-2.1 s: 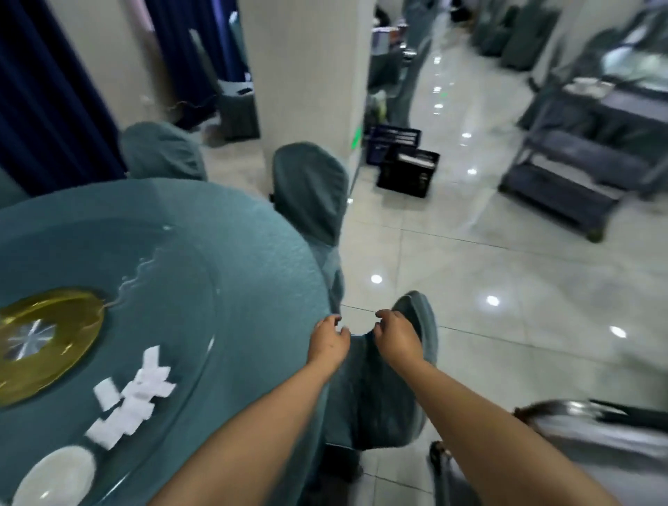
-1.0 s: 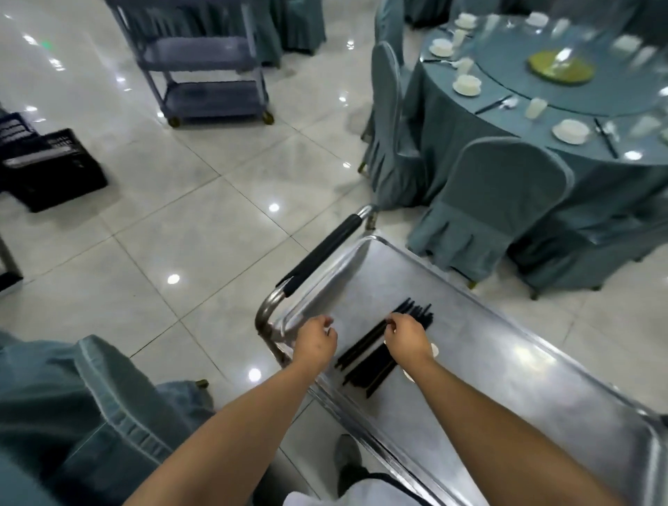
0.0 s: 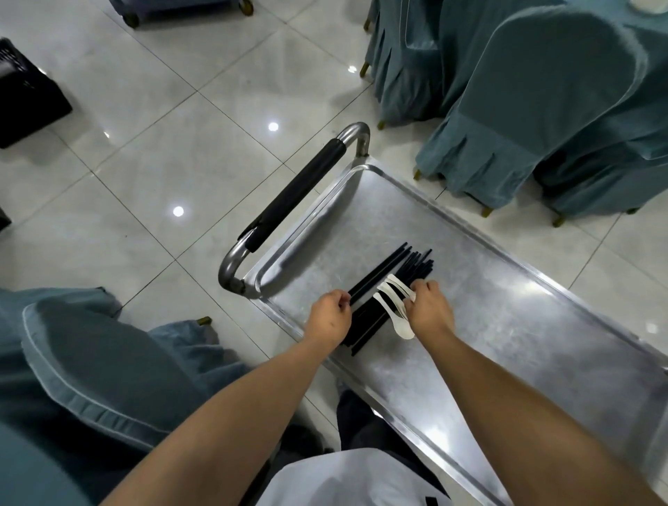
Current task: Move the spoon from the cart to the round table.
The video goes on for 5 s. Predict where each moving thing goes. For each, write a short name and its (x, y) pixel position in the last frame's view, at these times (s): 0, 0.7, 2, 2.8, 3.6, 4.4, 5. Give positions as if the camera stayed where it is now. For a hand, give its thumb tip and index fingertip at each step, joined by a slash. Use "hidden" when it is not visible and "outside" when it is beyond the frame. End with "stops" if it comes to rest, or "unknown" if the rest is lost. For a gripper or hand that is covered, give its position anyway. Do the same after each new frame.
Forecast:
white ceramic spoons: (398, 309) (399, 313) (381, 317) (294, 315) outside outside outside
left hand: (341, 303)/(348, 298) (346, 308)/(353, 303) (330, 317)/(337, 313) (292, 313)/(297, 307) outside outside outside
right hand: (411, 298)/(415, 288) (411, 301)/(412, 306) (389, 319)/(395, 320) (311, 287)/(321, 298) outside outside outside

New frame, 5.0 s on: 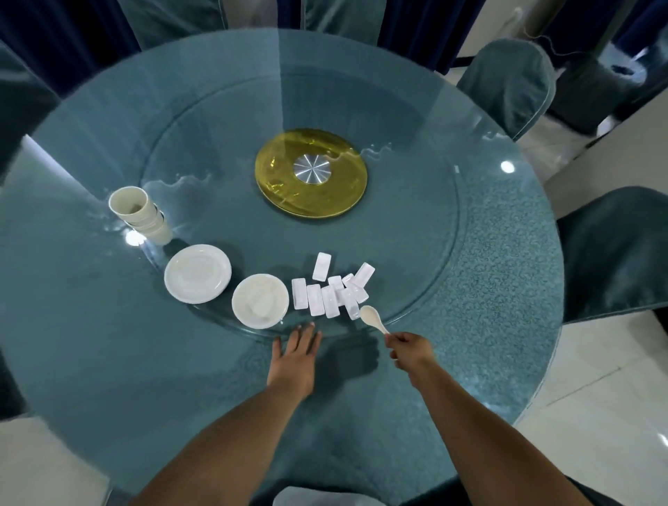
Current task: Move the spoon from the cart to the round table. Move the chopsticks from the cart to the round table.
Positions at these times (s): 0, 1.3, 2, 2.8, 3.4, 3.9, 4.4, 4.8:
white ceramic spoons: (375, 320) (326, 285) (335, 291) (393, 361) hidden hidden hidden hidden
left hand: (302, 372)/(314, 327) (216, 349)/(220, 311) (228, 346)/(223, 314) (515, 484)/(494, 472) outside outside outside outside
right hand: (387, 339)/(386, 343) (344, 303)/(351, 304) (354, 313)/(363, 307) outside outside outside outside outside

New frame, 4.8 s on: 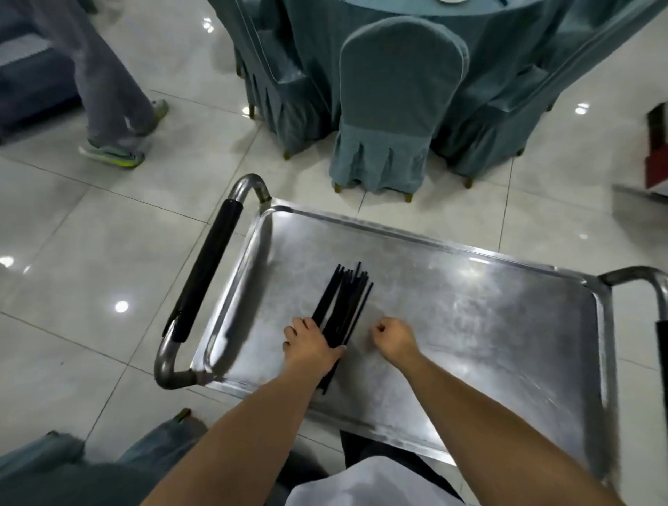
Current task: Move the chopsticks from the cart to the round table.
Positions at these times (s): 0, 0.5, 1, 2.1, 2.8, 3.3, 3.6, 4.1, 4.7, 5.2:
bundle of black chopsticks: (340, 315) (345, 309) (337, 316) (320, 323) (306, 324) (227, 366) outside outside hidden hidden
left hand: (345, 344)/(306, 321) (351, 342)/(314, 314) (332, 340)/(313, 319) (315, 347)/(296, 332) (302, 344)/(292, 334) (257, 363)/(248, 356) (142, 444)/(135, 433) outside outside outside
right hand: (378, 330)/(382, 341) (385, 322)/(386, 333) (385, 325)/(383, 333) (377, 327)/(377, 337) (348, 323)/(351, 339) (246, 323)/(257, 337) (91, 407)/(120, 408) outside outside outside

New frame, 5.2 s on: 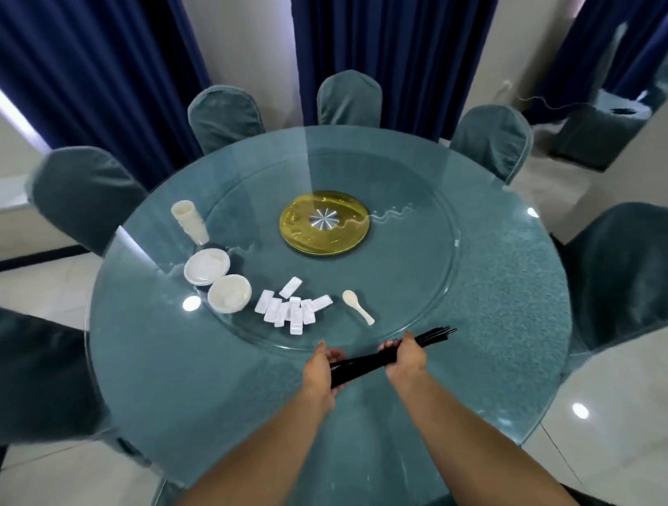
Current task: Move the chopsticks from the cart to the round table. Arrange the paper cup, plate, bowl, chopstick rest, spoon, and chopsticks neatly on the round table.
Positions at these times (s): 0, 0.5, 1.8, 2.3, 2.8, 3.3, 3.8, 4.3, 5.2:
bundle of black chopsticks: (382, 358) (270, 274) (350, 214) (357, 211) stops
left hand: (325, 344)/(343, 354) (299, 324)/(311, 326) (336, 348)/(348, 332) (339, 350)/(353, 332) (361, 338)/(374, 322) (326, 366)/(333, 352) (285, 381)/(293, 361) (278, 400)/(282, 379) (261, 380)/(262, 376)
right hand: (398, 333)/(399, 339) (351, 297)/(349, 303) (369, 287)/(375, 278) (373, 288)/(384, 272) (390, 302)/(397, 291) (352, 337)/(353, 329) (329, 357)/(328, 338) (334, 364)/(331, 342) (330, 361)/(329, 357)

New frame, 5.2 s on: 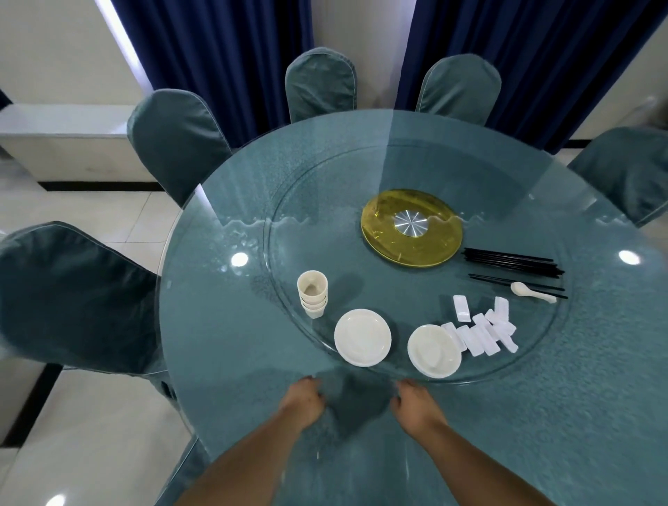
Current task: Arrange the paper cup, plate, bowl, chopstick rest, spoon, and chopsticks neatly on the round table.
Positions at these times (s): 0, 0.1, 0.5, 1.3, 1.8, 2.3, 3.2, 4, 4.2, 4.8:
white paper cup: (313, 286) (313, 286) (323, 294) (333, 297) (331, 294) (319, 268) (254, 321) stops
left hand: (321, 392)/(321, 385) (316, 369)/(312, 364) (332, 298)/(305, 272) (342, 306)/(325, 284) (340, 304)/(321, 277) (334, 282)/(311, 257) (254, 330)/(247, 305) (272, 328)/(268, 324) (296, 334)/(293, 338) (355, 340)/(351, 343)
right hand: (399, 395)/(395, 387) (390, 380)/(388, 383) (363, 330)/(361, 324) (381, 332)/(376, 328) (380, 331)/(375, 332) (374, 327)/(370, 330) (325, 344)/(324, 350) (357, 345)/(355, 356) (375, 347)/(371, 354) (418, 355)/(415, 353)

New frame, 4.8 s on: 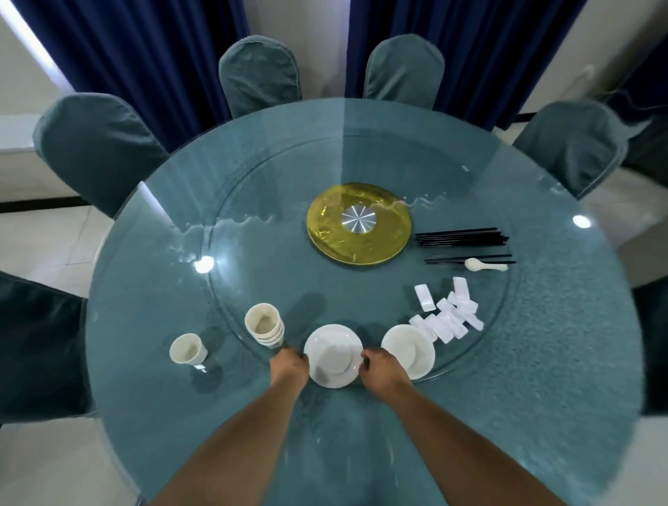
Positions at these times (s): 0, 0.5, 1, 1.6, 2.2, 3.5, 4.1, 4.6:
small white plate: (334, 355) (332, 355) (329, 360) (329, 364) (307, 375) (220, 424) stops
left hand: (301, 355)/(298, 357) (307, 358)/(300, 356) (292, 360)/(295, 355) (301, 359)/(295, 360) (277, 390)/(282, 391) (198, 420)/(201, 417) (344, 356)/(346, 360) (384, 346)/(386, 347)
right hand: (364, 363)/(363, 361) (355, 363)/(356, 349) (355, 367)/(357, 359) (358, 369)/(358, 366) (345, 382)/(341, 384) (311, 398)/(307, 404) (429, 365)/(424, 364) (439, 361)/(429, 364)

